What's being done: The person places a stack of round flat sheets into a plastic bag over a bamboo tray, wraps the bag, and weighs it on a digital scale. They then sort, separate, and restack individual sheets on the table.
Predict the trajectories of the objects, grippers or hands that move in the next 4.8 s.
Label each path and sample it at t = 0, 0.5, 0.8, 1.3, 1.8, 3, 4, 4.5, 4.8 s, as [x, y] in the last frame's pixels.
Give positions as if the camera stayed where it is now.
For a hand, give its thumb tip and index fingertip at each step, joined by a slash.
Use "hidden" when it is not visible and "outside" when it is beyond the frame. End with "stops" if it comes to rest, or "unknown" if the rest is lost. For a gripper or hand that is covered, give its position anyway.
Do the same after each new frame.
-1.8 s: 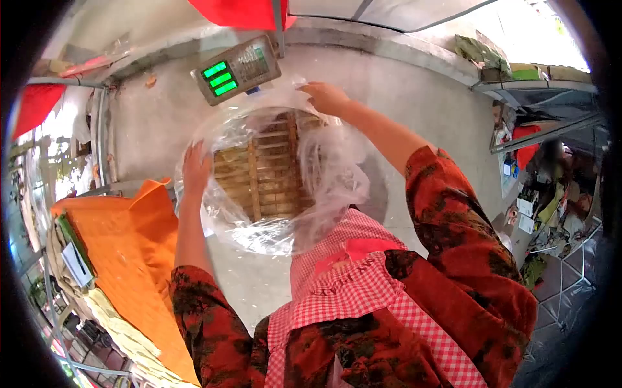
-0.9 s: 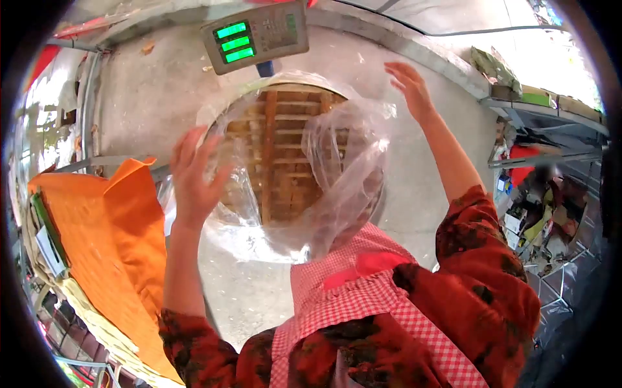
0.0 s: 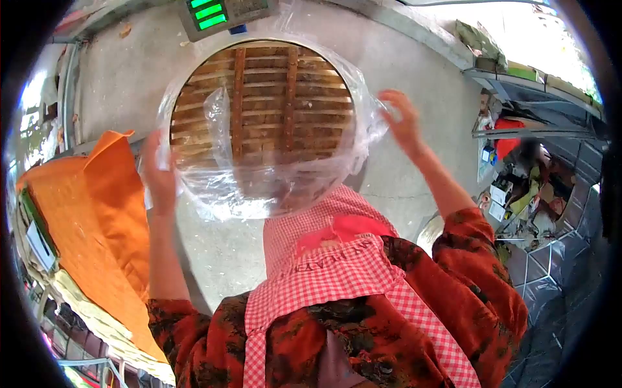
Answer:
round bamboo slatted tray: [262, 118] [262, 118] [262, 118] [262, 118] [270, 123] [279, 143] [89, 245] [86, 238] [86, 238]
clear plastic bag: [267, 155] [290, 140] [280, 128] [218, 165] stops
stack of round pale flat sheets: hidden hidden hidden hidden hidden hidden [111, 332] [111, 334] [122, 381]
left hand: [175, 150]/[161, 133] [248, 237]/[258, 225] [192, 198]/[187, 189] [168, 151]/[170, 150] [177, 119]/[181, 117] [271, 272]/[273, 269] [232, 355]/[233, 354] [197, 369]/[197, 369] [175, 372]/[174, 370]
right hand: [381, 111]/[381, 97] [350, 194]/[337, 182] [354, 157]/[350, 152] [359, 83]/[361, 93] [335, 68]/[331, 73] [383, 138]/[366, 112] [80, 277]/[76, 273] [100, 313]/[100, 309] [109, 375]/[104, 372]

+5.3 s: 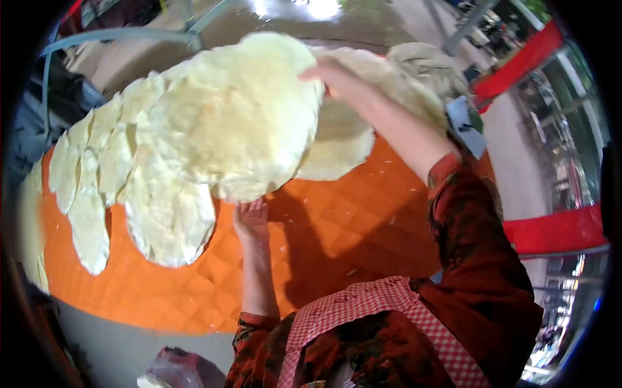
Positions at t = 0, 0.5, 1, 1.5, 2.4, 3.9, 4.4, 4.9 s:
stack of round pale flat sheets: [238, 116] [249, 139] [325, 138] [407, 107] [489, 112] [371, 208] stops
round pale flat sheets: hidden [247, 78] [247, 78] [247, 78] [247, 78] [295, 75] [359, 85] [387, 66]
left hand: [237, 201]/[250, 196] [246, 179]/[251, 178] [336, 179]/[340, 178] [389, 178]/[384, 172] [373, 193]/[370, 186] [267, 190]/[262, 189] [270, 188]/[262, 186] [258, 197]/[256, 189]
right hand: [299, 73]/[294, 70] [292, 131]/[300, 127] [371, 127]/[377, 122] [436, 104]/[434, 101] [521, 93]/[509, 77] [330, 70]/[337, 70] [397, 97]/[397, 97] [460, 82]/[452, 73]

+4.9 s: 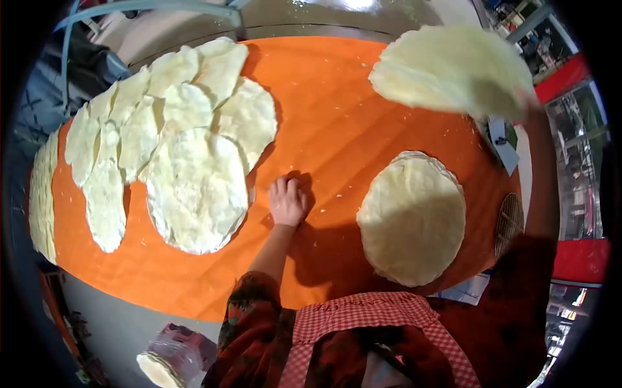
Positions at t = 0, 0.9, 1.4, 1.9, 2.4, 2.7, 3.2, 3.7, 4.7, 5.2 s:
bunch of round pale flat sheets: [197, 191] [118, 143] [179, 129] [229, 122] [278, 203] [286, 219] [300, 238] [316, 215] [427, 239] [429, 223]
round pale flat sheet: [219, 68] [219, 68] [219, 68] [219, 68] [219, 68] [214, 72] [278, 186] hidden hidden hidden
left hand: [299, 190]/[297, 182] [169, 256]/[163, 257] [170, 254]/[163, 254] [173, 251]/[165, 251] [180, 161]/[170, 151] [205, 104]/[206, 86] [248, 236]/[254, 225] [268, 337]/[263, 331] [387, 267]/[390, 259] [399, 262]/[399, 256]
right hand: [518, 103]/[509, 92] [84, 135]/[90, 126] [193, 121]/[204, 113] [266, 113]/[276, 107] [323, 223]/[322, 212] [324, 245]/[328, 229] [333, 245]/[330, 230] [374, 243]/[370, 223] [428, 302]/[436, 287] [418, 270]/[420, 267]

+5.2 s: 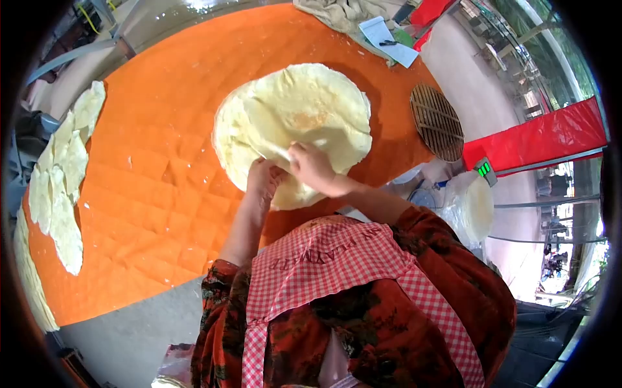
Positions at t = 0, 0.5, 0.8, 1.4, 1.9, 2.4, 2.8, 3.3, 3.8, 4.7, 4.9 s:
bunch of round pale flat sheets: [301, 121] [365, 28] [302, 113] [297, 123] [299, 91] [292, 124] [290, 125] [296, 123] [297, 61] [279, 94] [284, 98]
left hand: [274, 161]/[275, 158] [273, 162]/[276, 160] [276, 162]/[278, 157] [281, 163]/[285, 158] [247, 176]/[242, 173] [262, 179]/[263, 178] [268, 175]/[267, 170] [259, 183]/[245, 176] [266, 183]/[246, 175] [245, 188]/[239, 185] [246, 195]/[240, 191]
right hand: [293, 159]/[294, 156] [368, 21]/[365, 22] [309, 152]/[302, 149] [307, 165]/[306, 161] [323, 130]/[315, 128] [301, 166]/[297, 166] [302, 167]/[301, 159] [313, 163]/[307, 163] [326, 108]/[318, 107] [324, 98]/[327, 97] [317, 140]/[304, 132]

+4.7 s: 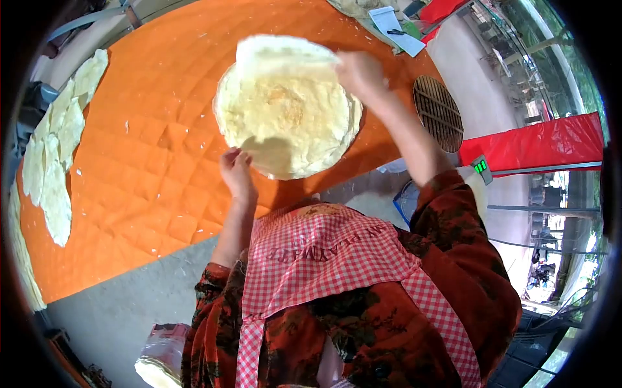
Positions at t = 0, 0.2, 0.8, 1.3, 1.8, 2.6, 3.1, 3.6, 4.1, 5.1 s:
bunch of round pale flat sheets: [289, 58] [294, 61] [289, 89] [293, 99] [299, 29] [295, 108] [296, 108] [313, 71] [299, 105] [315, 94]
left hand: [243, 153]/[237, 149] [244, 160]/[237, 156] [270, 167]/[271, 163] [278, 160]/[273, 148] [276, 168]/[263, 161] [281, 174]/[272, 170] [284, 179]/[279, 174] [295, 182]/[288, 176] [297, 176]/[296, 171] [301, 181]/[300, 179]
right hand: [333, 65]/[335, 66] [322, 105]/[310, 96] [306, 127]/[301, 126] [300, 145]/[292, 129] [326, 58]/[318, 58] [316, 163]/[307, 139] [312, 153]/[303, 144] [333, 55]/[324, 56] [323, 142]/[320, 140] [339, 126]/[335, 127]

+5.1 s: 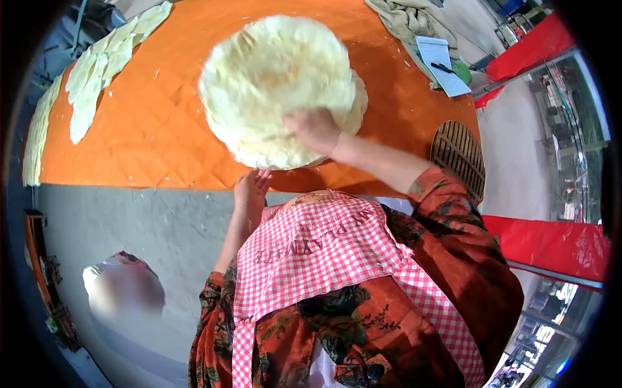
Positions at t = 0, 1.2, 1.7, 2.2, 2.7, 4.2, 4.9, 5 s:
bunch of round pale flat sheets: [278, 85] [286, 104] [281, 77] [281, 98] [283, 105] [271, 100] [274, 110] [277, 110]
left hand: [255, 170]/[257, 169] [270, 168]/[275, 162] [281, 161]/[277, 153] [263, 170]/[257, 169] [265, 165]/[268, 158] [255, 156]/[256, 146] [230, 136]/[231, 131] [232, 137]/[233, 132]
right hand: [294, 124]/[291, 125] [299, 155]/[297, 142] [304, 73]/[300, 79] [301, 136]/[302, 139] [306, 163]/[294, 142] [284, 156]/[278, 137] [323, 87]/[324, 88] [328, 97]/[330, 96]

